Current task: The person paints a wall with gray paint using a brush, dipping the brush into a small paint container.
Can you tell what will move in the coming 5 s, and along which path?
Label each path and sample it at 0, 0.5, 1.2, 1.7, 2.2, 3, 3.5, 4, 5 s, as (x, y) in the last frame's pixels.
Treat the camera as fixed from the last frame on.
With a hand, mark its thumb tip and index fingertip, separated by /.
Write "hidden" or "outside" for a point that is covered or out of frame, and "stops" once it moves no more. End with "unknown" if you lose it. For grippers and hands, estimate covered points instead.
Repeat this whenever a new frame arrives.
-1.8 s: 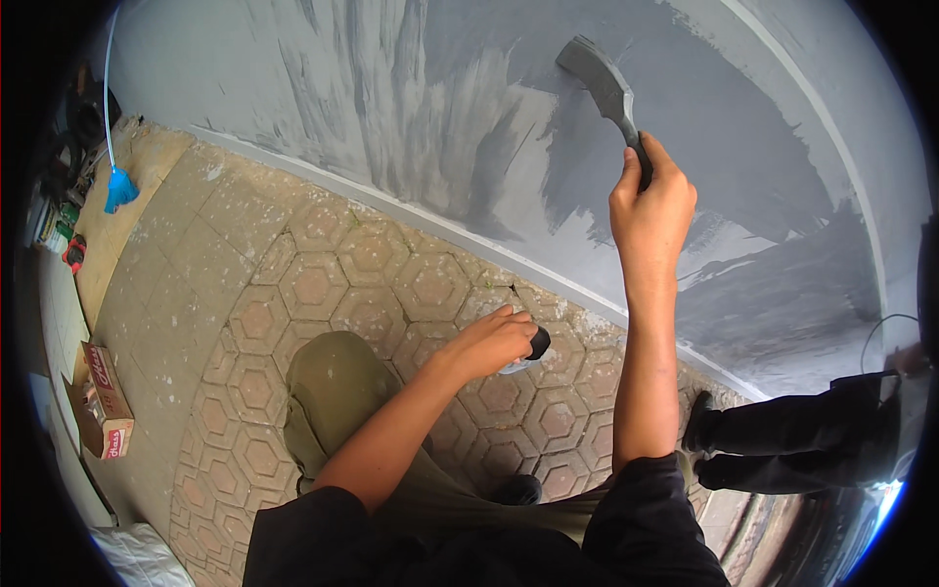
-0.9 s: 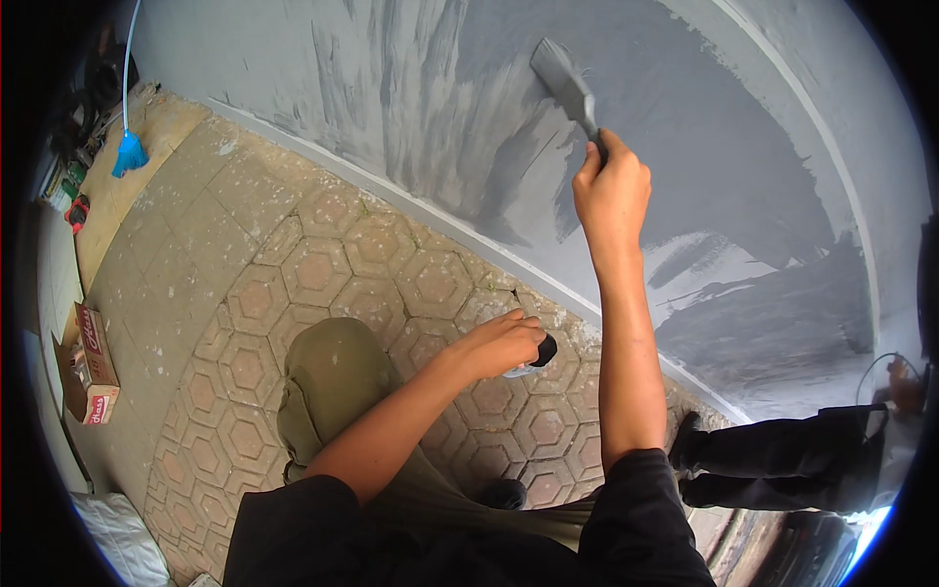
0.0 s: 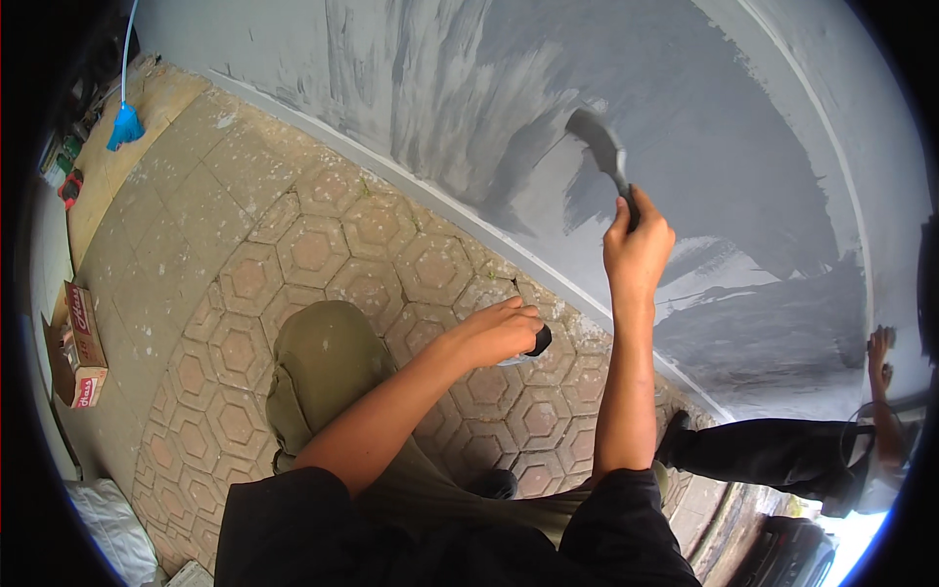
gray paintbrush: (609, 157) (627, 155) (584, 145) (580, 130) (590, 175) (561, 163) (567, 159) (581, 179) (571, 205)
left hand: (513, 349)/(510, 348) (516, 349)/(513, 352) (518, 350)/(516, 352) (517, 352)/(515, 353) (518, 352)/(518, 354) (518, 347)/(521, 352) (520, 344)/(521, 348) (521, 347)/(524, 349) (532, 363)/(531, 366)
right hand: (627, 199)/(634, 187) (632, 209)/(640, 197) (606, 181)/(612, 169) (594, 177)/(599, 166) (609, 213)/(616, 203) (582, 201)/(588, 190) (582, 199)/(589, 188) (603, 216)/(613, 209) (587, 240)/(597, 233)

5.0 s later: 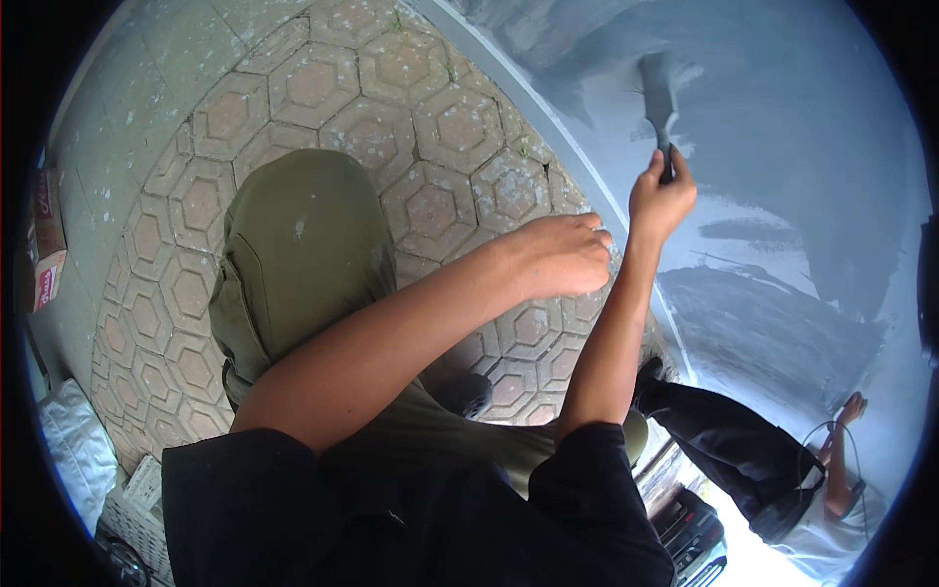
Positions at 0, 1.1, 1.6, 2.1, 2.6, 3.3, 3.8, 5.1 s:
gray paintbrush: (660, 113) (653, 100) (683, 85) (642, 118) (693, 142) (635, 141) (633, 140) (648, 162)
small gray paint container: hidden hidden hidden hidden hidden (574, 259) (541, 253) (530, 243)
left hand: (569, 277)/(566, 278) (577, 265)/(572, 265) (576, 265)/(572, 262) (573, 262)/(566, 264) (569, 260)/(563, 259) (549, 263)/(543, 260) (522, 254)/(517, 254) (510, 247)/(503, 247)
right hand: (667, 159)/(676, 155) (655, 138)/(666, 135) (665, 127)/(677, 123) (655, 160)/(666, 156) (670, 177)/(681, 177) (638, 183)/(645, 179) (621, 179)/(627, 173) (638, 199)/(646, 193)

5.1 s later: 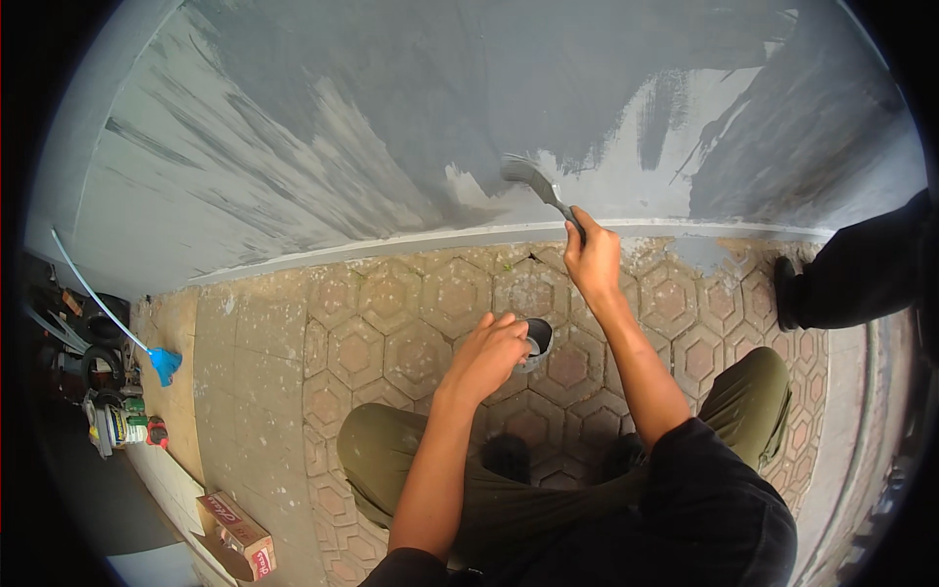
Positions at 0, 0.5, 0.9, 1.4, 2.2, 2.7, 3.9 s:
gray paintbrush: (547, 194) (551, 191) (559, 192) (559, 204) (522, 234) (563, 305) (649, 239)
small gray paint container: (533, 342) (531, 343) (521, 348) (508, 349) (505, 298) (510, 316) (527, 291)
left hand: (522, 357)/(517, 363) (519, 360)/(515, 363) (507, 364)/(505, 365) (494, 365)/(490, 367) (499, 320)/(501, 313) (499, 334)/(506, 327) (516, 315)/(521, 311)
right hand: (572, 224)/(575, 209) (571, 231)/(573, 218) (580, 232)/(583, 217) (576, 240)/(585, 239) (582, 260)/(579, 266) (613, 313)/(620, 309) (708, 255)/(695, 255)

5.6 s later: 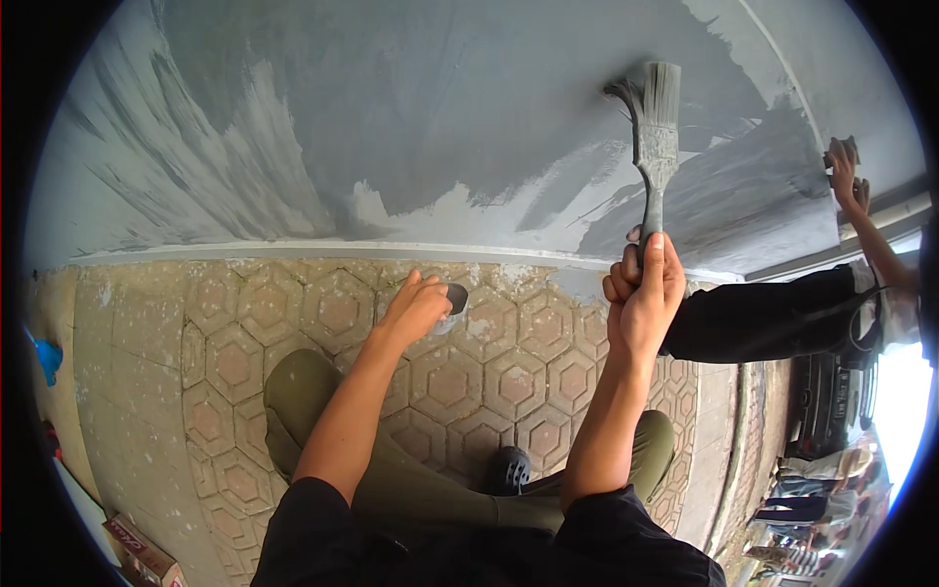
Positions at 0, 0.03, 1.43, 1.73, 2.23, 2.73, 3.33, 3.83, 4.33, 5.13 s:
gray paintbrush: (657, 151) (655, 151) (559, 220) (567, 226) (589, 176) (582, 194) (504, 251) (498, 245) (549, 179) (520, 225)
small gray paint container: (452, 305) (452, 306) (453, 313) (454, 311) (451, 320) (409, 369) (283, 451) (268, 425) (303, 404) (297, 407)
left hand: (438, 313)/(439, 318) (438, 313)/(439, 318) (443, 319)/(442, 323) (443, 319)/(442, 324) (437, 331)/(437, 334) (393, 397)/(396, 390) (259, 490)/(259, 480) (257, 454)/(255, 447) (282, 435)/(280, 428) (277, 435)/(276, 426)
right hand: (646, 241)/(621, 251) (645, 238)/(621, 247) (554, 264)/(546, 279) (575, 244)/(573, 257) (587, 234)/(572, 252) (586, 241)/(574, 265) (509, 269)/(503, 285) (501, 269)/(495, 286) (539, 246)/(526, 267) (519, 273)/(516, 286)

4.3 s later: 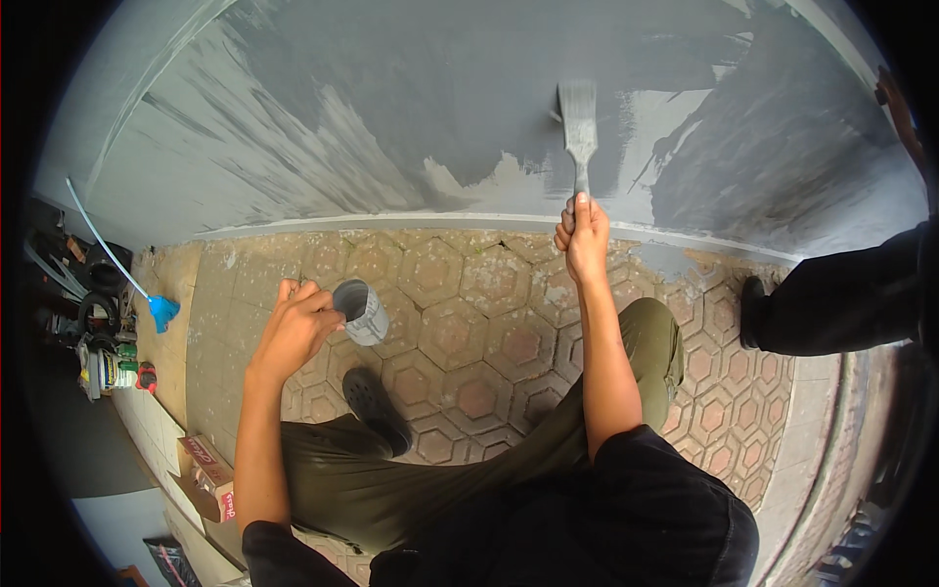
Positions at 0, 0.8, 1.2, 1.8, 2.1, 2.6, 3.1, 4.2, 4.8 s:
gray paintbrush: (581, 141) (571, 189) (584, 178) (553, 204) (561, 188) (575, 188) (567, 194) (552, 194) (580, 178)
small gray paint container: (359, 311) (356, 313) (362, 311) (368, 310) (359, 317) (359, 328) (368, 324) (366, 333) hidden
left hand: (339, 331)/(338, 325) (335, 331)/(335, 323) (337, 330)/(339, 323) (343, 331)/(344, 323) (336, 338)/(337, 330) (336, 346)/(337, 337) (342, 346)/(344, 338) (335, 357)/(337, 350) (329, 329)/(336, 320)
right hand: (580, 202)/(569, 223) (572, 232)/(573, 246) (577, 229)/(579, 241) (563, 237)/(569, 251) (569, 229)/(575, 243) (578, 229)/(582, 242) (572, 229)/(576, 244) (554, 234)/(558, 246) (567, 226)/(565, 229)

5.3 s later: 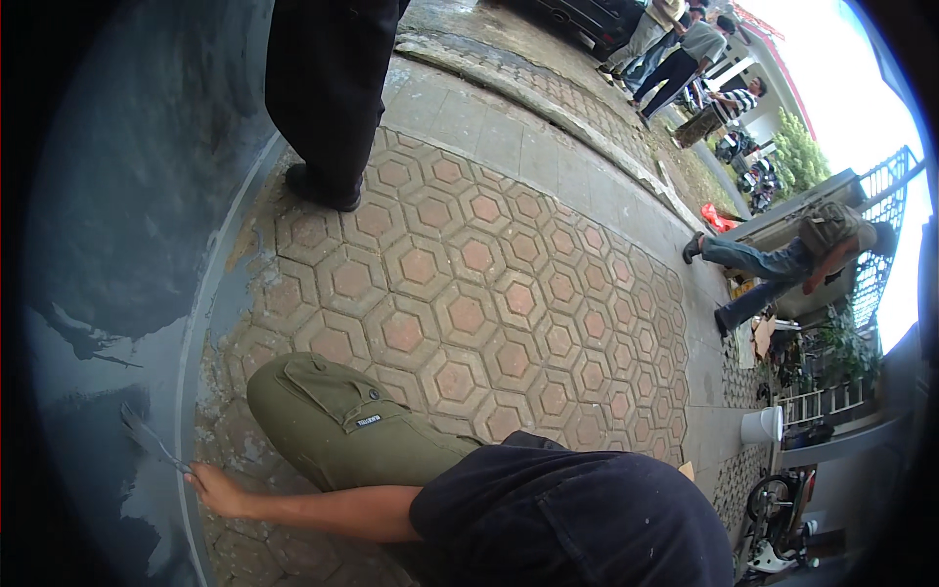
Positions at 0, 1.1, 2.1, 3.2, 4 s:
gray paintbrush: (154, 442) (147, 462) (138, 467) (153, 484) (144, 476)

